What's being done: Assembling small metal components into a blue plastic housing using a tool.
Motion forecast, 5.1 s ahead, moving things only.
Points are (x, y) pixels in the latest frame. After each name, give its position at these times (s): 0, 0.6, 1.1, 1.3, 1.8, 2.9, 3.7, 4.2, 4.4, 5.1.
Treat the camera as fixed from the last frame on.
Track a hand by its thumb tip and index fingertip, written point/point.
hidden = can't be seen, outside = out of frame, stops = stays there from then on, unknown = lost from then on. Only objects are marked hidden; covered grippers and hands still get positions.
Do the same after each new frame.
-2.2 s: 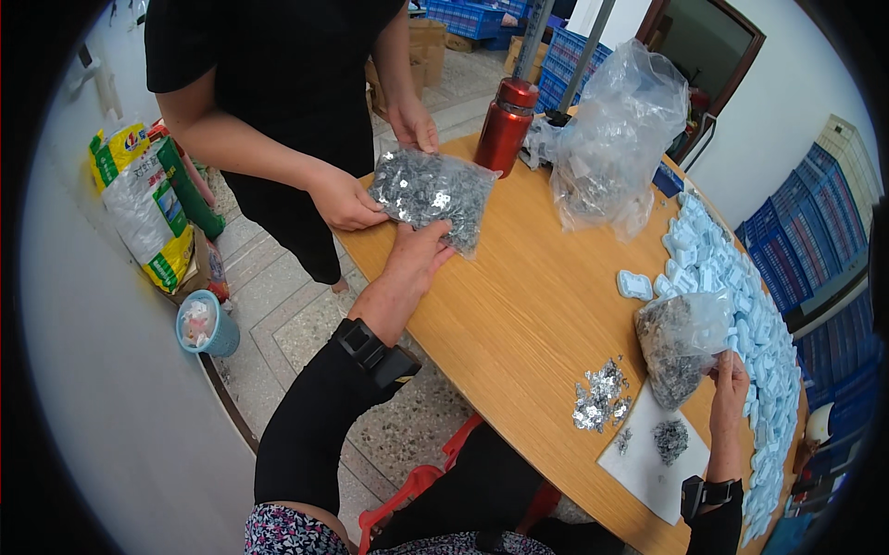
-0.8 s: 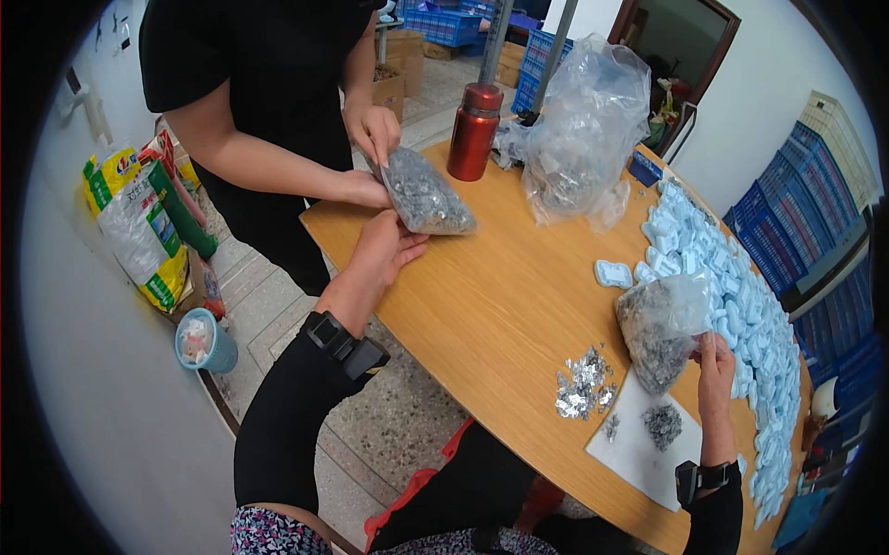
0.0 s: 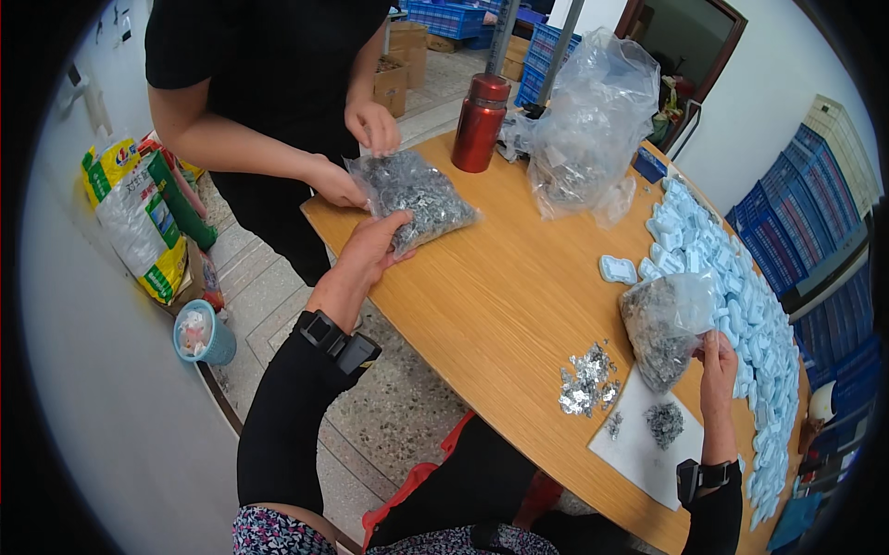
open clear bag of metal parts: (665, 327) (667, 328) (667, 328) (666, 328) (666, 328) (664, 328) (667, 328) (668, 327) (667, 326) (674, 305)
left hand: (409, 212)/(414, 212) (416, 218)/(392, 213) (447, 246)/(436, 202) (445, 254)/(434, 207) (435, 267)/(428, 210) (452, 201)/(432, 157) (450, 222)/(432, 174) (451, 219)/(430, 175) (447, 216)/(426, 175) (445, 199)/(429, 162)
right hand: (712, 332)/(696, 334) (709, 334)/(694, 337) (710, 334)/(695, 336) (710, 334)/(695, 336) (711, 336)/(695, 339) (708, 335)/(694, 339) (709, 335)/(695, 338) (709, 335)/(695, 338) (709, 334)/(696, 341) (730, 292)/(713, 295)

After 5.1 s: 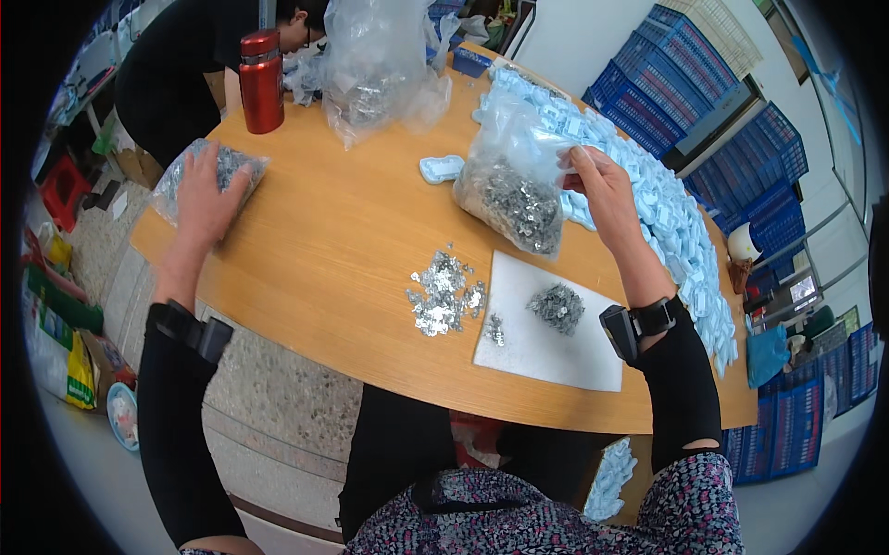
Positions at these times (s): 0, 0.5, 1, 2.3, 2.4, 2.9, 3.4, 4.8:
open clear bag of metal parts: (514, 183) (488, 142) (338, 218) (311, 241) (316, 241) stops
left hand: (240, 171)/(217, 142) (360, 205)/(348, 188) (281, 167)/(304, 168) (263, 179)/(281, 163) (268, 193)/(279, 167) (269, 231)/(272, 197) (275, 236)/(268, 195) (292, 245)/(278, 199)
right hand: (576, 151)/(560, 160) (550, 90)/(532, 99) (363, 198)/(353, 181) (353, 198)/(358, 187) (348, 209)/(351, 189) (319, 224)/(312, 184) (314, 209)/(313, 196) (322, 182)/(325, 189)

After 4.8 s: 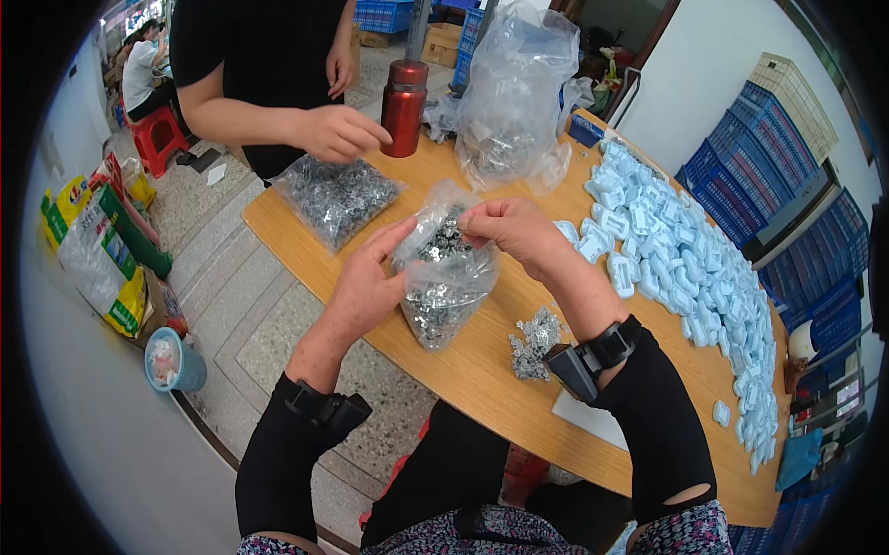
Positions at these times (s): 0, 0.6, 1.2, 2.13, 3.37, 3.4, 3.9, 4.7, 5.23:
open clear bag of metal parts: (444, 275) (453, 281) (445, 266) (541, 317) (682, 414) (681, 414) (673, 410) (666, 404) (661, 400)
left hand: (422, 268)/(416, 224) (438, 252)/(432, 201) (402, 235)/(429, 244) (491, 256)/(541, 264) (693, 387)/(681, 384) (692, 387)/(680, 383) (683, 386)/(673, 376) (677, 376)/(666, 371) (677, 375)/(665, 372)
right hand: (461, 221)/(460, 227) (467, 271)/(452, 244) (451, 260)/(450, 222) (564, 318)/(556, 245) (678, 429)/(689, 388) (678, 429)/(688, 388) (676, 421)/(687, 390) (686, 429)/(695, 408) (663, 423)/(680, 383)

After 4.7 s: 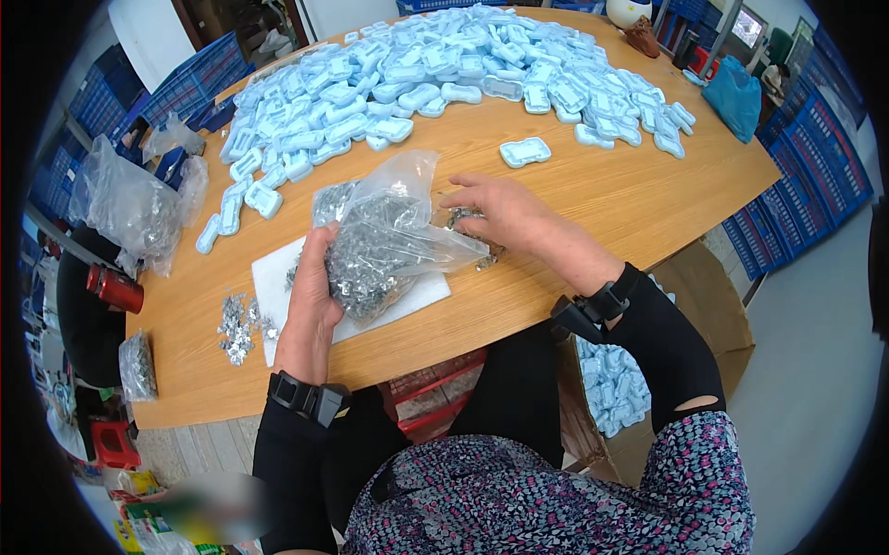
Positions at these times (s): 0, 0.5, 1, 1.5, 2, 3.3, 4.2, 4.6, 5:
open clear bag of metal parts: (382, 243) (374, 244) (377, 242) (377, 236) (372, 245) (381, 230) (387, 208) (395, 211) (395, 208)
left hand: (332, 223)/(347, 219) (334, 221)/(350, 219) (329, 224)/(347, 222) (325, 224)/(345, 219) (336, 221)/(350, 217) (346, 215)/(337, 184) (325, 212)/(341, 186) (323, 216)/(344, 198) (325, 217)/(346, 197)
right hand: (462, 226)/(444, 198) (414, 255)/(393, 201) (468, 226)/(448, 198) (497, 184)/(499, 177) (410, 264)/(387, 211) (434, 237)/(416, 201) (469, 174)/(468, 175) (475, 167)/(484, 175) (472, 166)/(486, 174)

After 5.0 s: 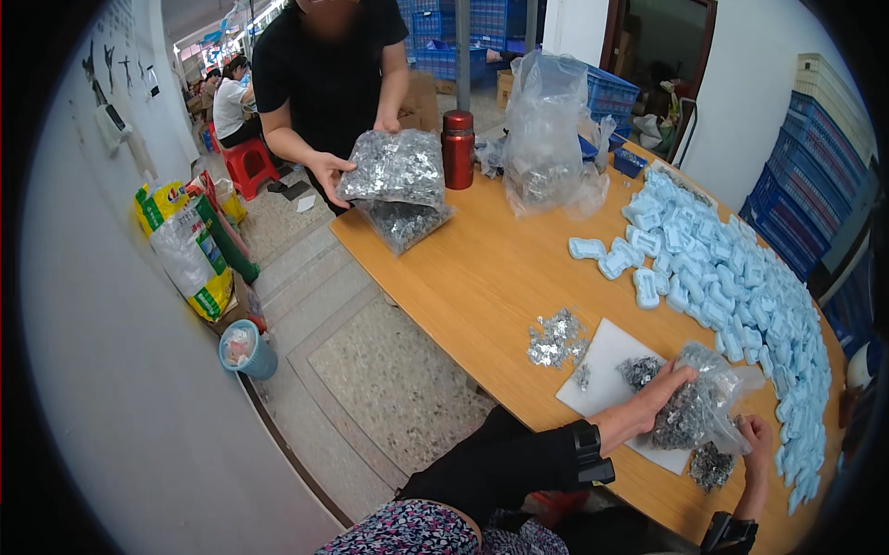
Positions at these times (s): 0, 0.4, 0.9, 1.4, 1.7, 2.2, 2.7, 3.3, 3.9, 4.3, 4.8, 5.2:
open clear bag of metal parts: (702, 400) (704, 403) (703, 402) (680, 400) (679, 386) (690, 393) (701, 394) (717, 396) (748, 373) (713, 359) (642, 245) (586, 179)
left hand: (695, 372)/(697, 365) (697, 373)/(700, 367) (695, 373)/(698, 364) (673, 361)/(681, 374) (675, 353)/(684, 358) (684, 364)/(694, 368) (682, 367)/(697, 377) (686, 372)/(708, 393) (741, 388)/(740, 342) (714, 355)/(725, 328) (635, 210)/(639, 212) (585, 154)/(582, 156)
right hand: (742, 419)/(740, 431) (745, 419)/(743, 430) (753, 421)/(748, 435) (737, 435)/(735, 441) (742, 422)/(733, 435) (755, 393)/(750, 408) (769, 378)/(767, 392) (789, 380)/(790, 365) (818, 340)/(818, 325) (771, 296)/(768, 283) (754, 340)/(752, 326) (781, 438)/(779, 435)

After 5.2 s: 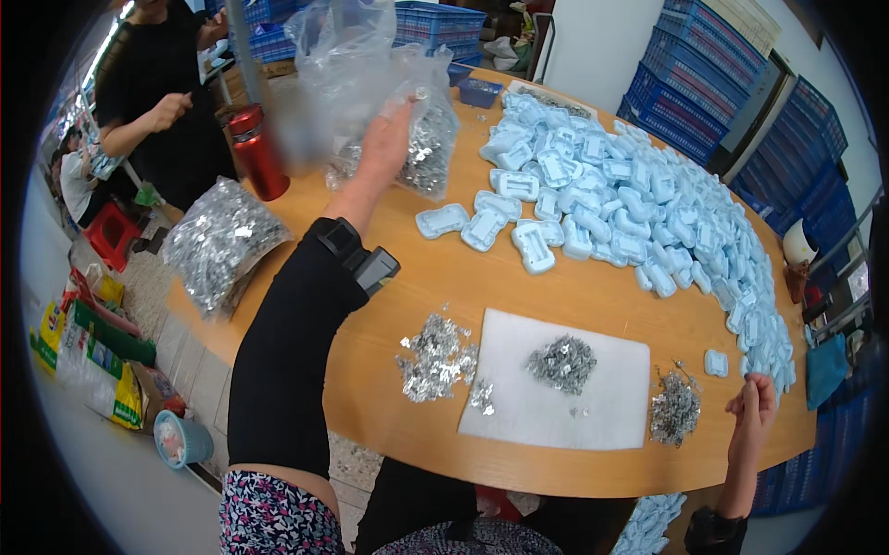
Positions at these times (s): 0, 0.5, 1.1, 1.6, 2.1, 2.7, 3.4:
open clear bag of metal parts: (421, 132) (418, 153) stops
left hand: (409, 103)/(409, 104) (402, 129)/(394, 116) (375, 356)/(402, 351) (434, 339)/(413, 297) (463, 358)/(470, 333) (486, 394)/(489, 378) (494, 395)/(487, 393)
right hand: (752, 381)/(748, 378) (741, 396)/(736, 393) (715, 420)/(711, 413) (710, 444)/(706, 438) (708, 462)/(704, 456) stops

